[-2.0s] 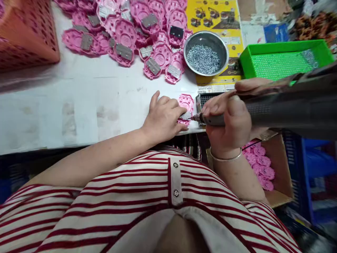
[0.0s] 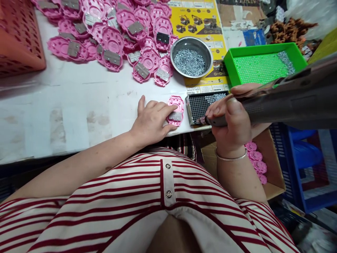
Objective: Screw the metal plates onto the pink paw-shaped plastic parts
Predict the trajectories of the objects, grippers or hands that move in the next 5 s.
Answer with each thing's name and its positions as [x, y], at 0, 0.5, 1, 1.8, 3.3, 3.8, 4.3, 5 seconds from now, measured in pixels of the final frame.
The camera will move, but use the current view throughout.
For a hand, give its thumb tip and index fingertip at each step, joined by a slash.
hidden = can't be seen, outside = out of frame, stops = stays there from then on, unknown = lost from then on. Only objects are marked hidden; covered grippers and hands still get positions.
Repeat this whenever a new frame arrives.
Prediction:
grey electric screwdriver: [276, 105] [246, 102] [242, 98] [242, 96] [244, 98] [252, 97] [258, 95] [304, 93]
left hand: [175, 123]/[176, 109] [177, 122]/[176, 96] [177, 121]/[177, 97] [179, 122]/[177, 97] [178, 123]/[178, 110] [180, 123]/[178, 112] [180, 123]/[178, 111] [179, 125]/[175, 113]
right hand: [227, 102]/[234, 91] [200, 104]/[201, 79] [195, 99]/[190, 98] [200, 95]/[205, 79] [208, 91]/[209, 86] unknown

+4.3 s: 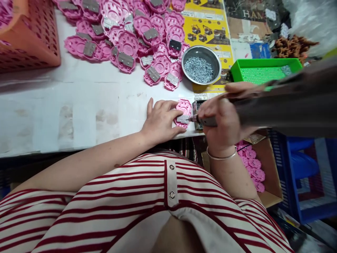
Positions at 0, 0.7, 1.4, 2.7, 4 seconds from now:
grey electric screwdriver: [269, 109] [310, 109] [305, 99] [251, 96] [263, 106]
left hand: [184, 127]/[183, 115] [184, 129]/[181, 116] [184, 129]/[181, 117] [184, 129]/[183, 115] [181, 119]/[179, 122]
right hand: [211, 96]/[216, 82] [277, 91]/[282, 85] [267, 86]/[272, 82] [208, 92]/[211, 79] [242, 89]/[245, 82]

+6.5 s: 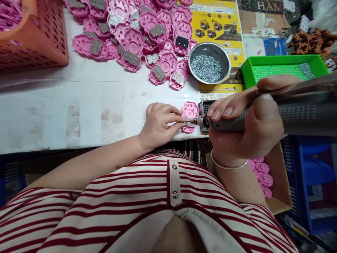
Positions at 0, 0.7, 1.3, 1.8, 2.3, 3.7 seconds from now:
grey electric screwdriver: [287, 115] [273, 107] [267, 103] [269, 105] [266, 105] hidden
left hand: [187, 120]/[187, 121] [184, 121]/[182, 124] [187, 129]/[186, 132] [187, 129]/[186, 131] [187, 129]/[186, 130] [186, 124]/[187, 127]
right hand: [253, 101]/[260, 85] [242, 89]/[244, 78] [221, 98]/[217, 80] [222, 105]/[217, 82] [218, 106]/[215, 83] [271, 105]/[258, 89]

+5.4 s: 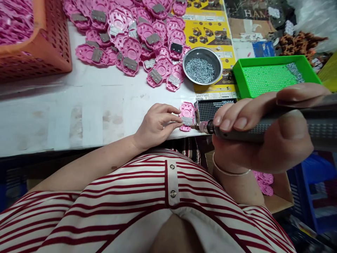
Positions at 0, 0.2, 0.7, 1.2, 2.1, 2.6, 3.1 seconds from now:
grey electric screwdriver: [300, 125] [296, 129] [288, 127] [319, 106] [306, 145] [323, 114] outside
pink paw part with metal plate: [187, 117] [187, 117] [187, 117] [186, 125] [160, 87] hidden hidden
left hand: [181, 120]/[182, 122] [184, 125]/[180, 127] [184, 129]/[180, 132] [183, 140]/[194, 127] [164, 98]/[160, 54] [167, 80]/[164, 49] [159, 48]/[152, 26]

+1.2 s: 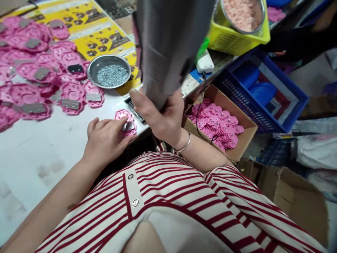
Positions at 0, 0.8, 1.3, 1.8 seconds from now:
grey electric screwdriver: [168, 49] [201, 80] [188, 53] [168, 13]
pink paw part with metal plate: [125, 122] [76, 105] hidden hidden
left hand: [134, 136]/[134, 119] [92, 111]/[40, 76] [84, 94]/[54, 68] [55, 69]/[30, 52]
right hand: [124, 99]/[138, 77] [174, 79]/[191, 60] unknown

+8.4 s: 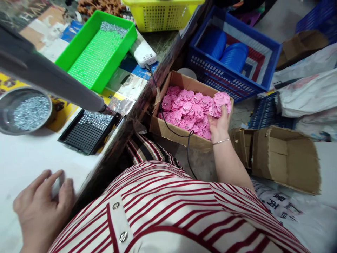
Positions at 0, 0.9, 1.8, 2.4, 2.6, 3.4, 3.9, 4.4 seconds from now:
stack of pink paw parts: [221, 104] hidden outside outside outside outside stops
right hand: [223, 105]/[220, 104] outside/[11, 174] outside outside outside [9, 184]/[6, 165] [10, 177]/[7, 158] outside/[8, 155]

